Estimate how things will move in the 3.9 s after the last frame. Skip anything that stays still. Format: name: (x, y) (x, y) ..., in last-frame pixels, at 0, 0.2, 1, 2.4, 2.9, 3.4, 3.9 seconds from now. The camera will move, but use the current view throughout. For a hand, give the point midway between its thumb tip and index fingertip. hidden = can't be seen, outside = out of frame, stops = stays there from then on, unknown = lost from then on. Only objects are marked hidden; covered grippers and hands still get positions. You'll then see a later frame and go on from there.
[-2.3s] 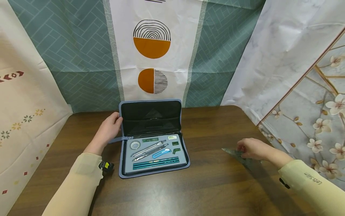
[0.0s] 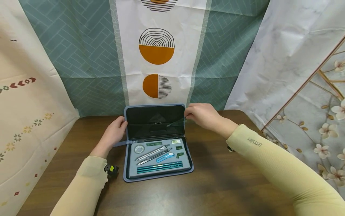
long transparent set square: (182, 122) (175, 120) (164, 119) (161, 123) (162, 124) stops
right hand: (185, 118) (179, 115) (166, 114) (166, 121) (167, 122) (166, 123) (166, 125)

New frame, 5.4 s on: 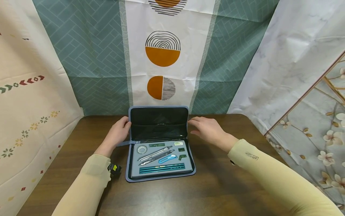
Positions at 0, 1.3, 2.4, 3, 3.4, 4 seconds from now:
right hand: (189, 128) (230, 135) (262, 150) (263, 156) (263, 157) unknown

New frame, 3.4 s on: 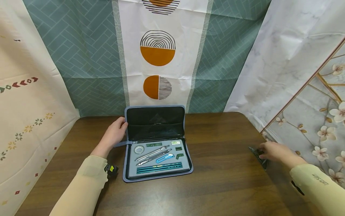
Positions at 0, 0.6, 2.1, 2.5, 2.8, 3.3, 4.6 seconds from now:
small transparent green set square: (259, 157) hidden (260, 157) (259, 155) (258, 155) (249, 144) (190, 124)

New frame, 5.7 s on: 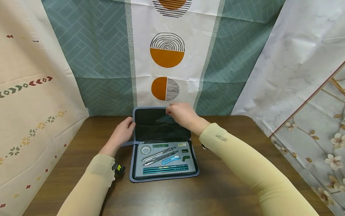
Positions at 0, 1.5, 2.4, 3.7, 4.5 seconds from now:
blue zippered drafting case: (164, 146) (164, 147) (165, 148) (171, 158) (168, 158)
small transparent green set square: (166, 120) (160, 128) hidden hidden hidden
left hand: (133, 124) (133, 124) (135, 116) (156, 160) (170, 173)
right hand: (166, 114) (159, 126) (192, 136) (203, 145) (194, 161)

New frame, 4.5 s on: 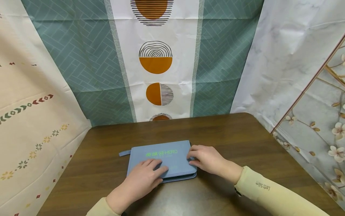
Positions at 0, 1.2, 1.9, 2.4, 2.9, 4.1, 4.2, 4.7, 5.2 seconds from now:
left hand: (163, 176) (168, 176) (169, 175) stops
right hand: (188, 163) (189, 144) (190, 145) (190, 144) (191, 146) (197, 156) (197, 157) (200, 166) (201, 173)

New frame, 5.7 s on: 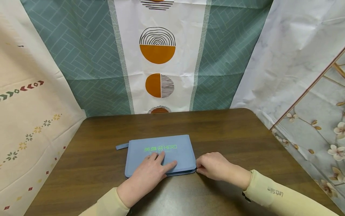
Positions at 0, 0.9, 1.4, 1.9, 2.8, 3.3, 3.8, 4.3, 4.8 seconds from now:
blue zippered drafting case: (160, 155) (163, 152) (164, 147) (165, 147) (164, 147) (164, 148) (164, 148) (164, 146) (164, 143)
left hand: (170, 170) (171, 173) (167, 171) (158, 172) (157, 173) (157, 173) (158, 173) (155, 167) (156, 163)
right hand: (200, 172) (201, 152) (199, 137) (198, 135) (202, 146) (194, 154) (193, 154) (192, 149) (189, 138)

